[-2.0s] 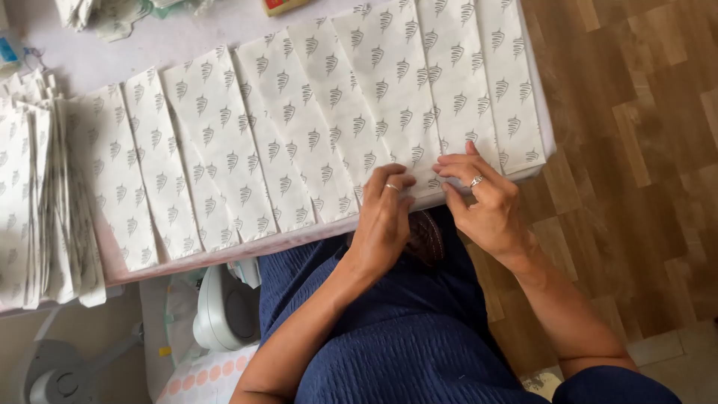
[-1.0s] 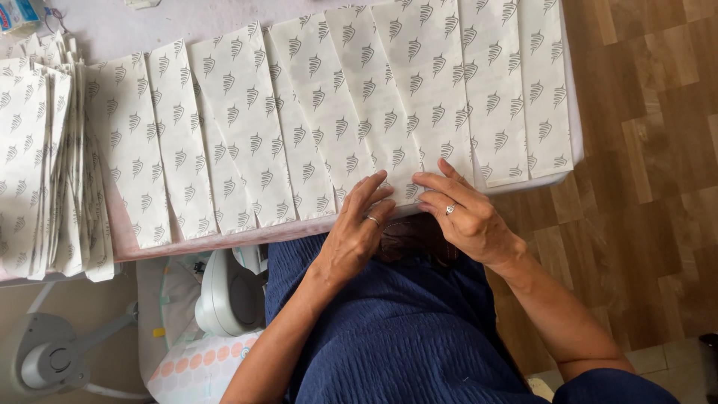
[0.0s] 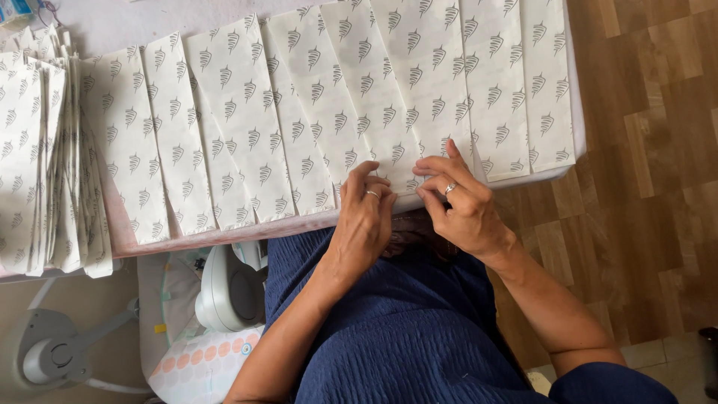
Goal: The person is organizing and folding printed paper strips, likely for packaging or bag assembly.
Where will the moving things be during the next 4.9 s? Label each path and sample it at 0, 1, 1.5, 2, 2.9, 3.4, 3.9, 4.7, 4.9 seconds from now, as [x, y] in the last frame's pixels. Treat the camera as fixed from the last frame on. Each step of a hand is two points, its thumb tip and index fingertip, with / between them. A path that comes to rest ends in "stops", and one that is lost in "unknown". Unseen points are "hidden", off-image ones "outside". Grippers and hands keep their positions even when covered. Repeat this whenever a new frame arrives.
bunch of leaf-printed white paper bags: [331, 112] [324, 111] [318, 111] [320, 118] [318, 115] [309, 116] stops
left hand: [394, 192]/[386, 198] [390, 190]/[394, 173] [347, 213]/[344, 205] [348, 203]/[343, 210] [338, 200]/[338, 195] [303, 220]/[295, 210] [299, 213]/[295, 216] [304, 211]/[288, 206] [294, 208]/[286, 207]
right hand: [414, 186]/[422, 191] [415, 182]/[415, 175] [370, 204]/[366, 196] [368, 198]/[375, 203] [369, 194]/[366, 185] [321, 214]/[316, 205] [317, 209]/[326, 210] [322, 206]/[319, 197] [321, 205]/[318, 197]

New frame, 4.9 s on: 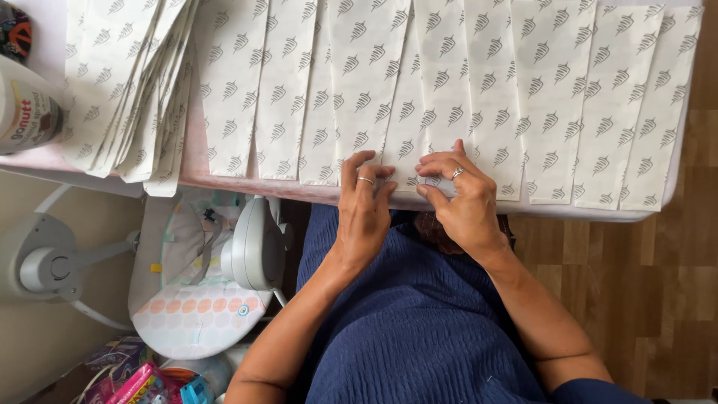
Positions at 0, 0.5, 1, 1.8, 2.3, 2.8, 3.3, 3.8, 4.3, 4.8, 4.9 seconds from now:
bunch of leaf-printed white paper bags: [438, 95] [426, 98] [421, 100] [419, 103] [414, 100] [404, 101] [398, 105] [400, 106] [399, 104] [386, 99] [387, 98]
left hand: [391, 180]/[386, 177] [342, 188]/[338, 173] [344, 188]/[341, 186] [332, 175]/[334, 166] [340, 182]/[323, 167] [299, 189]/[297, 186] [301, 177]/[291, 183] [285, 173]/[287, 170] [295, 173]/[288, 166] [258, 183]/[249, 169] [259, 183]/[251, 172]
right hand: [417, 184]/[421, 175] [360, 193]/[358, 180] [369, 189]/[372, 188] [367, 183]/[369, 174] [366, 180]/[362, 172] [322, 189]/[324, 182] [320, 179]/[331, 183] [327, 182]/[326, 173] [319, 175]/[326, 167] [280, 182]/[272, 169] [278, 185]/[276, 173]

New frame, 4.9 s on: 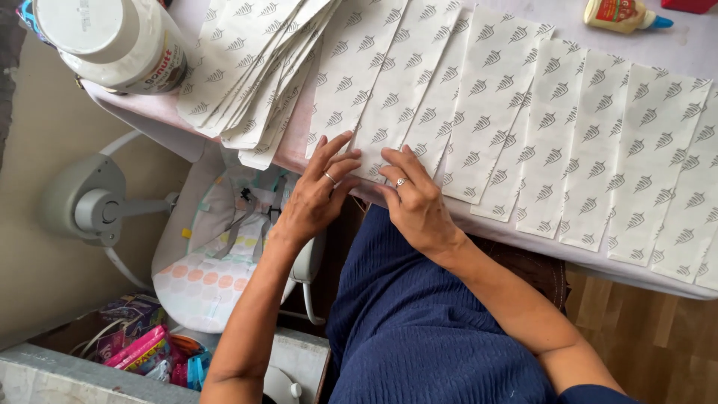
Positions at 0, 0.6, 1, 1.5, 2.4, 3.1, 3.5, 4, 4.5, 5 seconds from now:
bunch of leaf-printed white paper bags: [516, 126] [510, 128] [509, 129] [508, 128] [490, 124] [491, 127] [490, 125] [506, 129] [534, 136] [547, 138]
left hand: [360, 176]/[360, 164] [361, 167]/[352, 169] [352, 165]/[345, 153] [350, 161]/[345, 153] [306, 158]/[304, 157] [314, 151]/[297, 140] [294, 142]/[294, 135] [300, 150]/[286, 129] [305, 143]/[301, 138] [301, 147]/[310, 139]
right hand: [377, 182]/[381, 171] [377, 173]/[384, 178] [371, 170]/[379, 163] [379, 172]/[381, 162] [327, 166]/[333, 164] [334, 159]/[338, 151] [336, 161]/[337, 151] [331, 163]/[335, 150] [332, 160]/[335, 150] [338, 160]/[338, 153]

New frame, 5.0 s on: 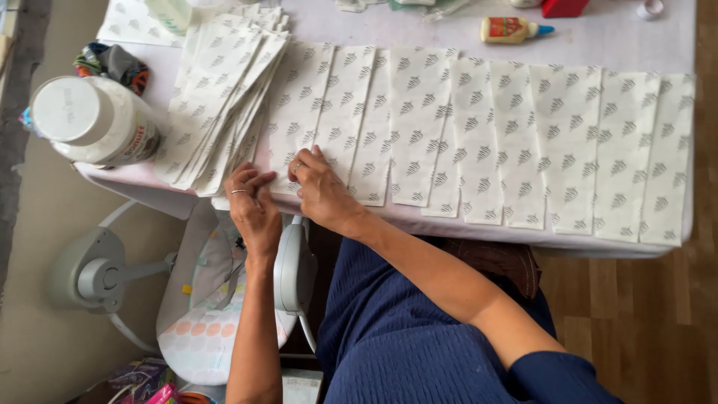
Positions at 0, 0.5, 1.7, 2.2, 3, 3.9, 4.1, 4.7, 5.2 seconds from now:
bunch of leaf-printed white paper bags: [471, 140] [473, 138] [424, 120] [430, 123] [430, 123] [430, 123] [420, 125] [399, 123] [393, 125]
left hand: [260, 185]/[265, 177] [297, 141]/[293, 118] [422, 124]/[380, 91] [493, 268]/[497, 251] [492, 256]/[468, 250] [367, 116]/[351, 109] [376, 98]/[352, 93] [368, 128]/[335, 98] [350, 114]/[305, 79]
right hand: [298, 192]/[294, 185] [575, 150]/[630, 100] [438, 154]/[481, 97] [506, 262]/[503, 253] [507, 270]/[519, 257] [490, 110]/[509, 111] [453, 95]/[483, 99] [439, 121]/[474, 84] [415, 126]/[441, 111]

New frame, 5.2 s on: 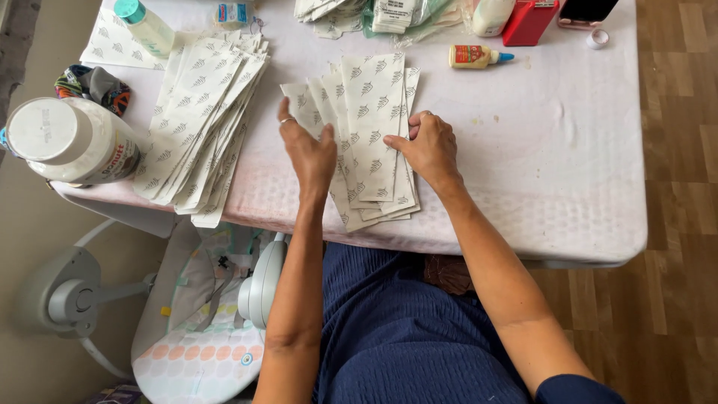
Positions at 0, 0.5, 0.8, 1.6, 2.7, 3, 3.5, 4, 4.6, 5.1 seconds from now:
bunch of leaf-printed white paper bags: [368, 140] [359, 144] [351, 117] [356, 145] [411, 161] [417, 163] [420, 161] [415, 166] [415, 172] [413, 177]
left hand: [326, 129]/[282, 97] [354, 123]/[318, 110] [350, 114]/[334, 105] [348, 153]/[329, 119] [366, 178]/[332, 132] [370, 180]/[340, 143] [371, 178]/[343, 144] [373, 182]/[347, 145] [373, 182]/[349, 150] [373, 178]/[353, 149]
right hand: [389, 141]/[412, 126] [376, 142]/[407, 102] [369, 155]/[383, 105] [435, 184]/[440, 119] [515, 158]/[532, 132] [514, 146]/[527, 146] [529, 154]/[535, 154] [501, 195]/[543, 135] [518, 158]/[518, 159] [516, 159]/[514, 159]

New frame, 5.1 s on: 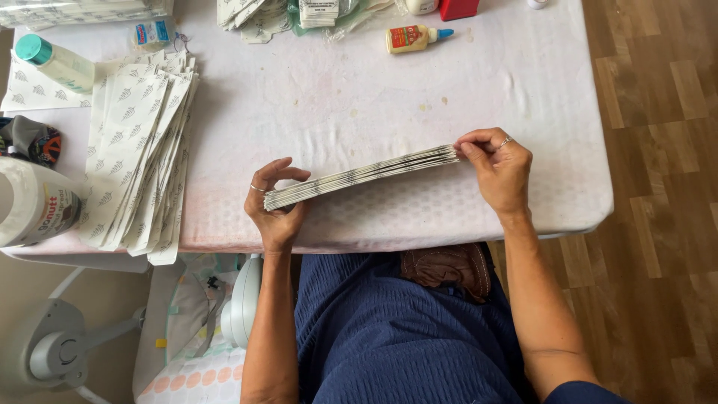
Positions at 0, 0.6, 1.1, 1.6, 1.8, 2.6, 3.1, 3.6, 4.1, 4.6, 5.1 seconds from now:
bunch of leaf-printed white paper bags: [362, 176] [359, 175] [359, 180] [359, 188] [368, 207] outside [417, 337] [388, 345] [377, 249] [332, 155] [348, 149]
left hand: [316, 187]/[288, 161] [314, 185]/[289, 161] [316, 191]/[284, 163] [317, 202]/[291, 179] [323, 226]/[282, 181] outside [415, 334]/[412, 326] [395, 328]/[390, 317] [308, 209]/[305, 225] [320, 191]/[307, 169] [341, 185]/[316, 153]
right hand: [464, 141]/[461, 141] [452, 140]/[445, 140] [437, 175]/[439, 159] [444, 184]/[450, 176] [461, 204]/[473, 176] outside/[468, 382] [468, 314]/[462, 277] [415, 310]/[414, 314] [423, 183]/[432, 178] [348, 239]/[349, 225] outside

